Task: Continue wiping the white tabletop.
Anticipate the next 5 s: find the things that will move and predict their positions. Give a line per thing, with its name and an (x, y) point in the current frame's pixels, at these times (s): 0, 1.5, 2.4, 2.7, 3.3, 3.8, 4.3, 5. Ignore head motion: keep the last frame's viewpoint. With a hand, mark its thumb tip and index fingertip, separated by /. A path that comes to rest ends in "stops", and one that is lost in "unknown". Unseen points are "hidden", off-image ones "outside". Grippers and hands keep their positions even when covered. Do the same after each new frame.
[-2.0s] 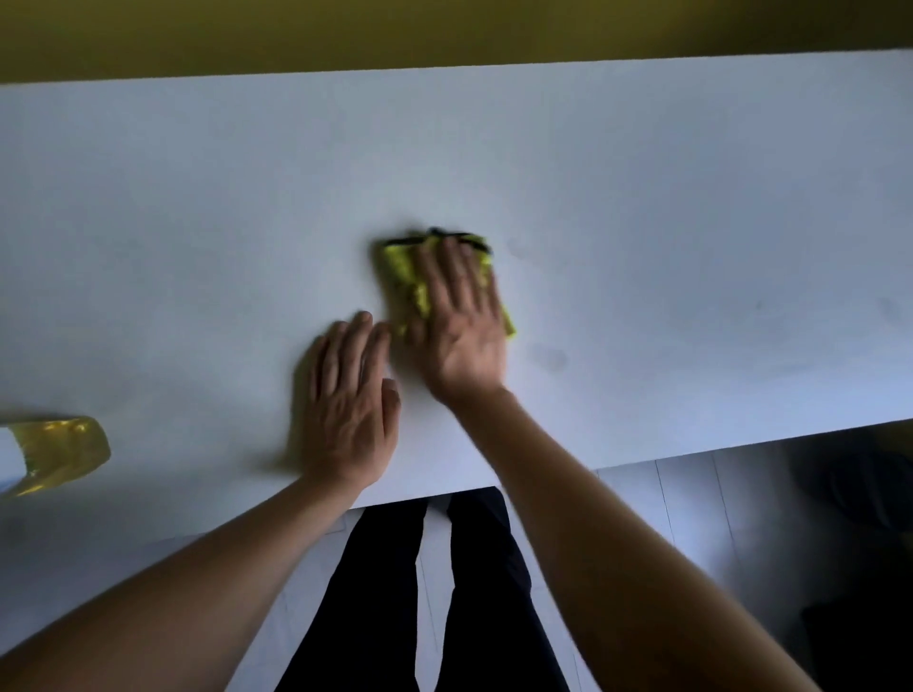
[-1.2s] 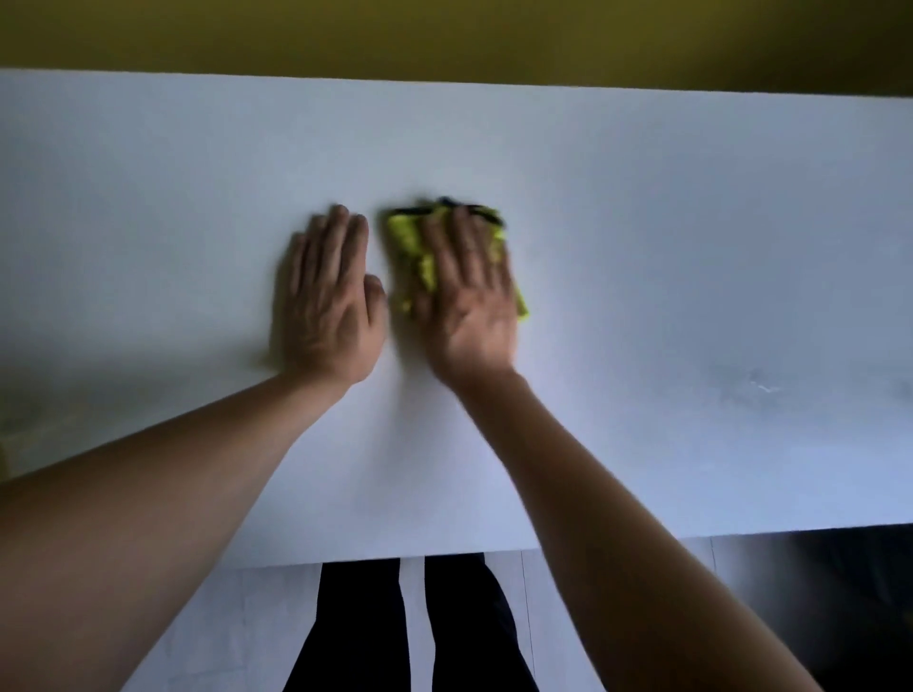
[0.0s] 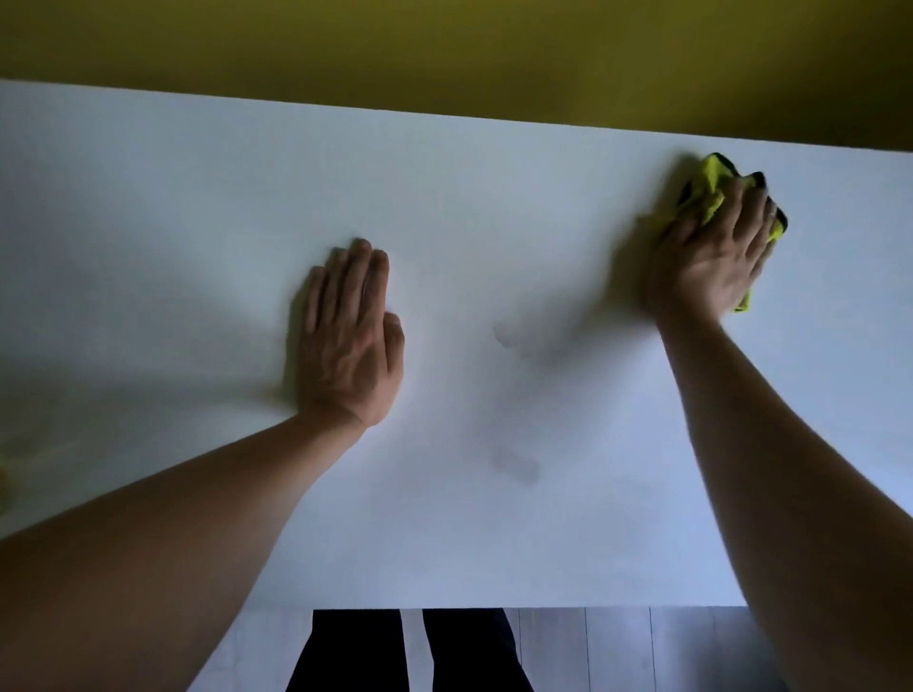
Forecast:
yellow cleaning cloth with black trim: (729, 227) (623, 236) (696, 424) (566, 480) outside (729, 481) (764, 445) (878, 442)
left hand: (381, 310)/(369, 249) (381, 312)/(366, 252) (400, 333)/(425, 289) (488, 399)/(507, 355) (587, 471)/(581, 412) (570, 465)/(564, 407) stops
right hand: (705, 210)/(753, 185) (591, 247)/(621, 199) (667, 426)/(697, 380) (522, 500)/(558, 442) (884, 547)/outside (695, 503)/(723, 439) (727, 462)/(762, 403) (840, 433)/(888, 398)

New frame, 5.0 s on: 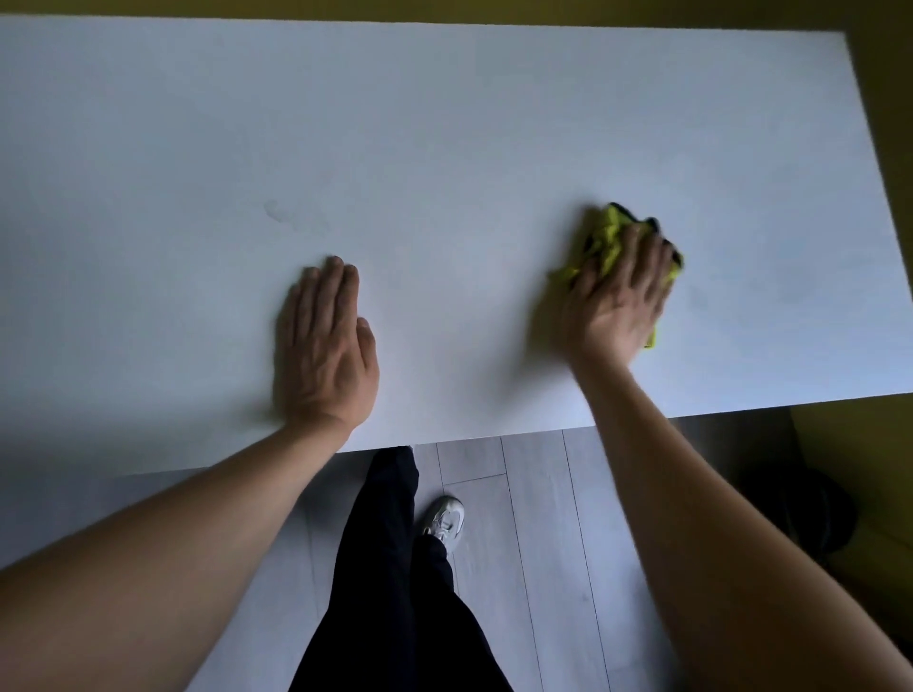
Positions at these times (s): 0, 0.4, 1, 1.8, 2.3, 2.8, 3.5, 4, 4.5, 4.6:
yellow cleaning cloth with black trim: (629, 271) (470, 255) (431, 228) (441, 181) (627, 138) (396, 111) (329, 37) (604, 32) (471, 78) (553, 87)
left hand: (350, 319)/(338, 269) (348, 317)/(338, 268) (350, 319)/(339, 268) (325, 222)/(317, 171) (330, 139)/(316, 88) (324, 139)/(300, 85) (319, 141)/(294, 99) (324, 137)/(298, 87) stops
right hand: (593, 266)/(636, 233) (444, 277)/(462, 221) (397, 252)/(421, 195) (404, 204)/(433, 149) (596, 134)/(634, 106) (374, 130)/(387, 78) (297, 57)/(299, 14) (577, 18)/outside (445, 90)/(467, 50) (523, 91)/(550, 60)

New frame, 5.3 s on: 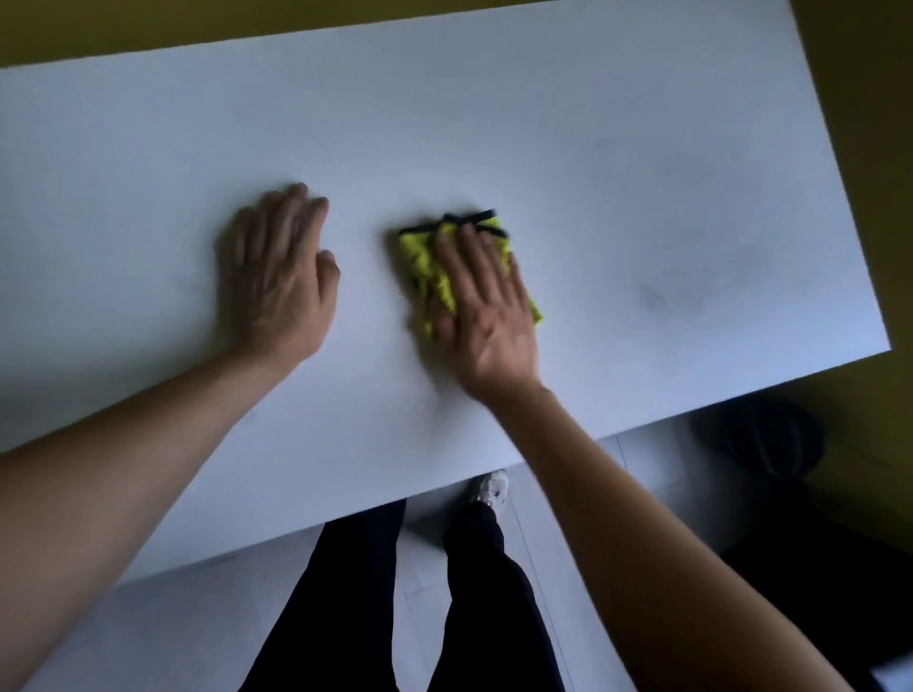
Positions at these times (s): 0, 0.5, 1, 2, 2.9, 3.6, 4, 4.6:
yellow cleaning cloth with black trim: (465, 274) (540, 339) (700, 333) (536, 336) (592, 268) (543, 244) (704, 164) (710, 83)
left hand: (317, 251)/(314, 201) (465, 315)/(462, 268) (467, 311)/(460, 264) (455, 315)/(453, 262) (456, 309)/(446, 259) (456, 307)/(443, 260) (458, 200)/(441, 149) (466, 150)/(446, 91)
right hand: (439, 297)/(456, 240) (505, 367)/(527, 309) (668, 347)/(701, 297) (496, 370)/(507, 308) (561, 294)/(584, 235) (513, 273)/(531, 212) (665, 164)/(695, 126) (683, 76)/(710, 44)

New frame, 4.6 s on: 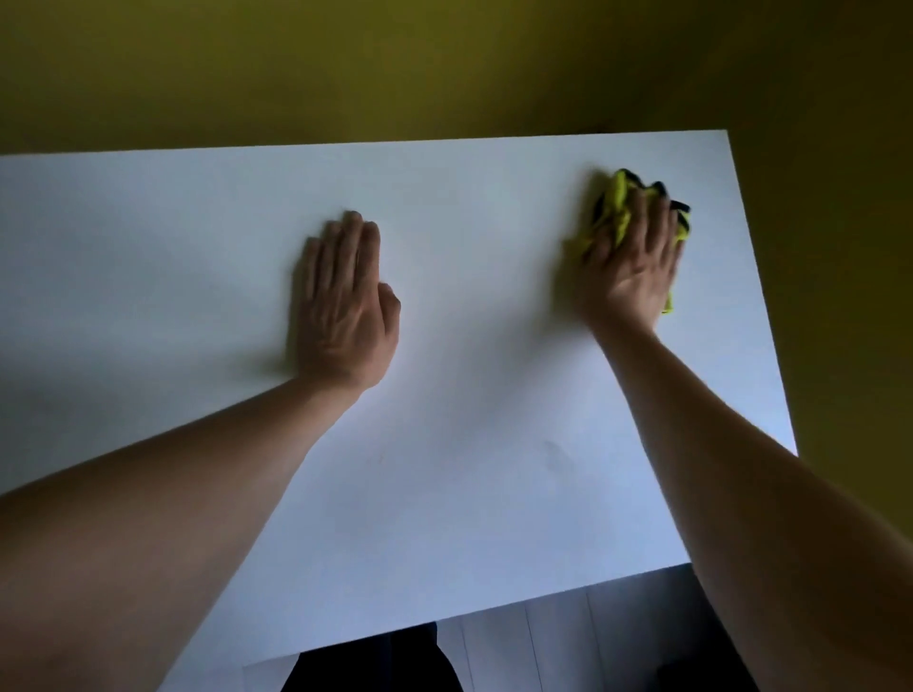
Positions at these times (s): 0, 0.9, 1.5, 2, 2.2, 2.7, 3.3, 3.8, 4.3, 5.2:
yellow cleaning cloth with black trim: (638, 237) (582, 160) (601, 143) (415, 202) (544, 205) (585, 194) (644, 186) (742, 219) (731, 270) (774, 311)
left hand: (374, 281)/(358, 222) (370, 278)/(348, 220) (370, 276)/(349, 219) (373, 277)/(349, 223) (371, 279)/(363, 221) (553, 316)/(551, 260) (550, 313)/(550, 259) (550, 312)/(552, 261) (546, 311)/(544, 258) (543, 308)/(545, 258)
right hand: (608, 230)/(642, 197) (546, 161)/(583, 124) (572, 143)/(599, 105) (386, 227)/(397, 173) (515, 221)/(534, 171) (566, 213)/(568, 164) (615, 198)/(636, 151) (719, 218)/(742, 183) (699, 280)/(723, 237) (745, 313)/(776, 275)

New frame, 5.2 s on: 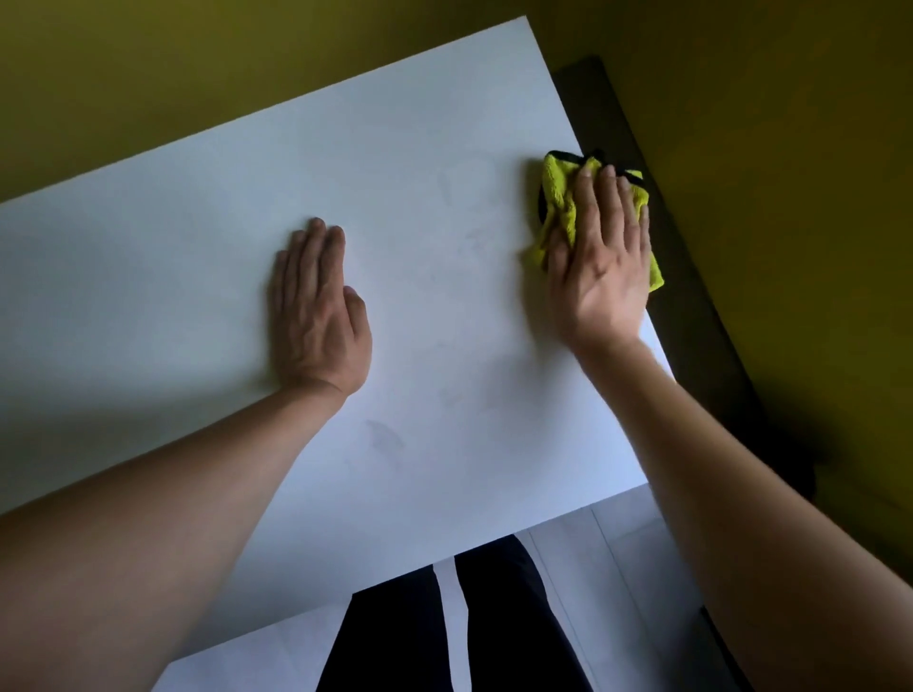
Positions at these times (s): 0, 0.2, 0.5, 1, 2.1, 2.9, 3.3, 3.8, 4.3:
yellow cleaning cloth with black trim: (598, 220) (472, 317) (532, 330) (455, 441) (569, 273) (530, 48) (580, 170) (557, 114) (571, 141)
left hand: (335, 285)/(326, 231) (335, 285)/(324, 232) (338, 289)/(327, 232) (351, 298)/(355, 250) (409, 346)/(397, 303) (454, 242)/(446, 182) stops
right hand: (563, 231)/(593, 177) (436, 350)/(458, 285) (498, 351)/(523, 293) (416, 466)/(440, 406) (531, 288)/(552, 234) (501, 40)/(544, 13) (553, 161)/(587, 146) (522, 113)/(566, 85) (536, 136)/(582, 113)

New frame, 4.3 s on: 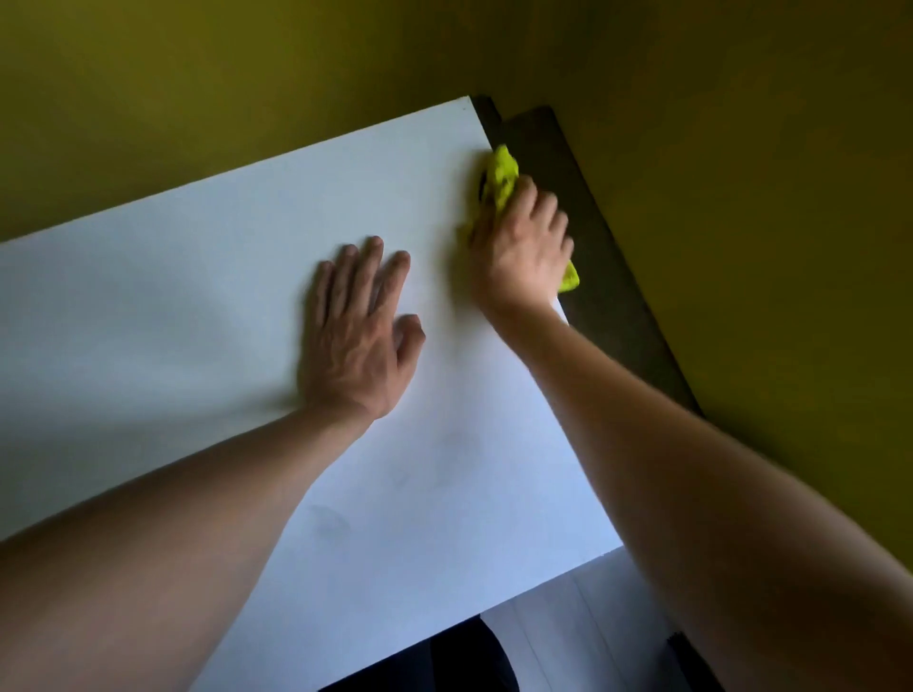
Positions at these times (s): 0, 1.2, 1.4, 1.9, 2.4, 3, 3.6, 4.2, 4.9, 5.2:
yellow cleaning cloth with black trim: (516, 217) (619, 444) (643, 498) (628, 501) (572, 550) (453, 610) (565, 548) (558, 552) (421, 617) (423, 625)
left hand: (404, 313)/(393, 250) (404, 316)/(393, 253) (405, 317)/(395, 255) (328, 514)/(355, 447) (286, 549)/(312, 474) (287, 544)/(313, 473) (288, 545)/(315, 473) (287, 546)/(314, 474) (289, 555)/(316, 479) (276, 565)/(312, 489)
right hand: (482, 214)/(527, 190) (588, 448)/(623, 416) (620, 492)/(652, 473) (596, 499)/(672, 496) (546, 546)/(607, 573) (420, 618)/(486, 629) (537, 551)/(593, 570) (532, 556)/(586, 576) (392, 625)/(454, 643) (389, 626)/(453, 646)

